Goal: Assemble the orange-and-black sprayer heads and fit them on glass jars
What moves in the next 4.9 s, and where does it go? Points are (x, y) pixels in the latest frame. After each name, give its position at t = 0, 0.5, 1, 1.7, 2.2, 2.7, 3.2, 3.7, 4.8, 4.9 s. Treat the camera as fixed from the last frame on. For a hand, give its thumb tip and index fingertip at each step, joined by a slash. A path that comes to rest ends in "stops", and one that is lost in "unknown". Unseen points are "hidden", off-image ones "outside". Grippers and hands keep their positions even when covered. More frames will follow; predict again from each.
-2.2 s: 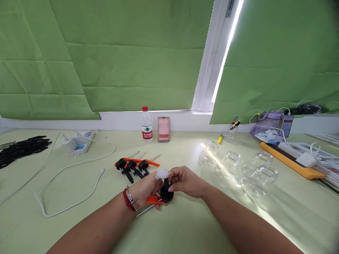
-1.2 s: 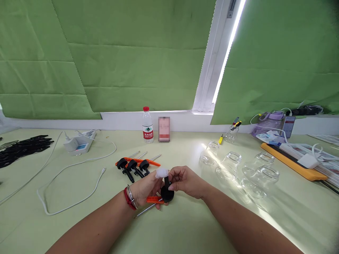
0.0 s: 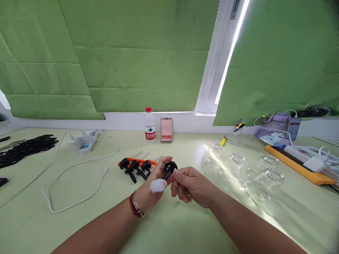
orange-and-black sprayer head: (169, 170) (168, 165) (163, 167) (175, 161) (175, 159) (176, 156) (176, 156) (177, 153) (166, 159) (166, 159)
orange-and-black sprayer head: (146, 166) (146, 166) (146, 166) (167, 163) (166, 161) (166, 160) (168, 159) (167, 159) (155, 160) (156, 160)
orange-and-black sprayer head: (135, 166) hidden hidden hidden hidden (156, 158) (155, 158) (154, 158) hidden hidden
orange-and-black sprayer head: (124, 164) (124, 164) hidden hidden (145, 159) stops
clear glass jar: (231, 169) (231, 169) (231, 169) (231, 169) (231, 169) (231, 169) (231, 169) (231, 169) (214, 168) (204, 171)
left hand: (168, 183)/(173, 160) (151, 155)/(150, 149) (148, 159)/(143, 157) (160, 169)/(163, 162) (165, 169)/(168, 156) (163, 167)/(165, 155) (165, 171)/(172, 163) (166, 169)/(169, 153) (159, 163)/(160, 154) (160, 163)/(160, 154)
right hand: (174, 170)/(173, 189) (178, 176)/(181, 182) (175, 174)/(174, 174) (185, 170)/(173, 165) (183, 168)/(172, 163) (183, 161)/(180, 156) (183, 161)/(181, 162) (186, 159)/(183, 159) (210, 164)/(222, 153) (199, 170)/(207, 155)

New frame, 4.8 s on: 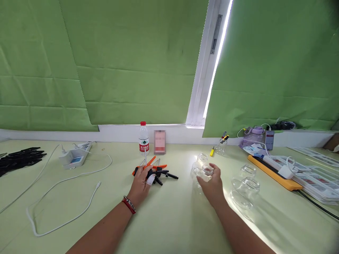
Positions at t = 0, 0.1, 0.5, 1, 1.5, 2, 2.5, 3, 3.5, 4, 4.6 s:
orange-and-black sprayer head: (149, 174) (150, 173) (148, 172) (149, 172) (152, 177) (163, 182) (162, 187) (162, 188) (161, 187) (159, 194) (159, 193)
clear glass jar: (203, 179) (194, 182) (179, 193) (192, 184) (193, 177) (190, 183) (186, 187) (184, 188) (183, 188) (184, 194) (182, 197)
left hand: (152, 176)/(154, 166) (153, 176)/(154, 167) (151, 175)/(152, 166) (153, 177)/(153, 166) (158, 182)/(157, 170) (168, 190)/(168, 174) (168, 196)/(168, 180) (168, 197)/(168, 181) (168, 195)/(167, 180) (171, 203)/(170, 185) (169, 204)/(169, 186)
right hand: (199, 175)/(209, 165) (190, 181)/(196, 167) (177, 207)/(175, 182) (198, 199)/(192, 174) (201, 170)/(199, 168) (200, 174)/(197, 170) (194, 179)/(192, 174) (191, 182)/(190, 175) (190, 188)/(191, 176) (192, 198)/(191, 179) (189, 181)/(184, 182)

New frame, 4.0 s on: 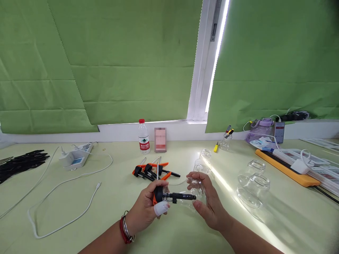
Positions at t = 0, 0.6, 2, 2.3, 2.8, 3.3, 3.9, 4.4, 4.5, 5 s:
orange-and-black sprayer head: (158, 194) (159, 193) (156, 188) stops
clear glass jar: (184, 195) (183, 197) (180, 188) stops
left hand: (170, 205)/(170, 185) (169, 205)/(169, 186) (167, 196)/(165, 181) stops
right hand: (194, 199)/(192, 178) (190, 180)/(185, 181) (193, 186)/(186, 170) (194, 178)/(183, 178) (193, 179)/(183, 175) (193, 183)/(184, 175) (193, 182)/(183, 176) (192, 188)/(185, 171) (193, 180)/(183, 176) (192, 184)/(183, 175)

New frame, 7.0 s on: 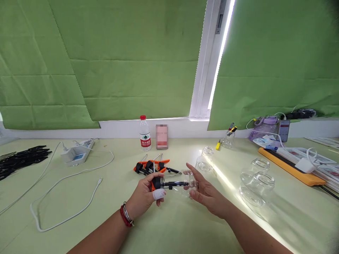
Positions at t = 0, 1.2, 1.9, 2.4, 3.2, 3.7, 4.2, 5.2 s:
orange-and-black sprayer head: (161, 167) (161, 167) (161, 167) (161, 167) (161, 167) (161, 167) (162, 166) (152, 174)
orange-and-black sprayer head: (157, 183) (157, 185) (156, 183) (157, 184) (144, 170) (119, 161) (117, 159) (117, 159)
clear glass jar: (181, 183) (182, 186) (181, 185) (180, 186) (149, 182) (124, 176) (121, 174) (121, 174)
left hand: (168, 191)/(165, 176) (169, 195)/(166, 178) (167, 191)/(165, 177) (168, 191)/(166, 178) (156, 180)/(138, 159) (127, 167)/(116, 157) (125, 166)/(112, 156) (156, 172)/(157, 170)
right hand: (191, 189)/(188, 165) (195, 175)/(184, 174) (193, 185)/(188, 165) (191, 185)/(185, 171) (181, 199)/(179, 177) (187, 186)/(184, 174) (178, 177)/(176, 174) (190, 166)/(198, 152)

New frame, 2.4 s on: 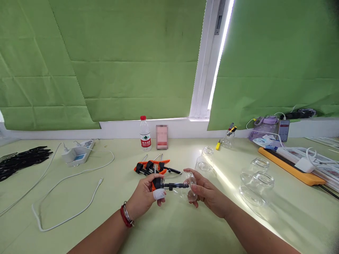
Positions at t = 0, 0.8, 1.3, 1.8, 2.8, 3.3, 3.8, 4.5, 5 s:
orange-and-black sprayer head: (162, 167) (162, 167) (162, 167) (162, 166) (152, 174) (150, 175) (146, 173) (151, 177) (157, 181)
orange-and-black sprayer head: (157, 184) (144, 170) (120, 161) (118, 159) stops
clear glass jar: (180, 186) (149, 182) (124, 176) (122, 174) stops
clear glass jar: (204, 159) (204, 159) (204, 159) (204, 159) (204, 159) (202, 160) (192, 167) (181, 178) (178, 180)
left hand: (168, 191)/(166, 178) (156, 180)/(138, 159) (127, 167)/(116, 157) (125, 167)/(112, 156) (156, 172)/(158, 170) (155, 173)/(156, 170) (152, 171)/(152, 168) (154, 172)/(156, 171) (158, 176)/(163, 174)
right hand: (191, 185)/(185, 171) (181, 198)/(179, 177) (187, 186)/(184, 174) (178, 177)/(176, 174) (190, 166)/(198, 152) (199, 166)/(207, 156) (197, 164)/(199, 157) (190, 166)/(187, 168) (185, 173)/(184, 173)

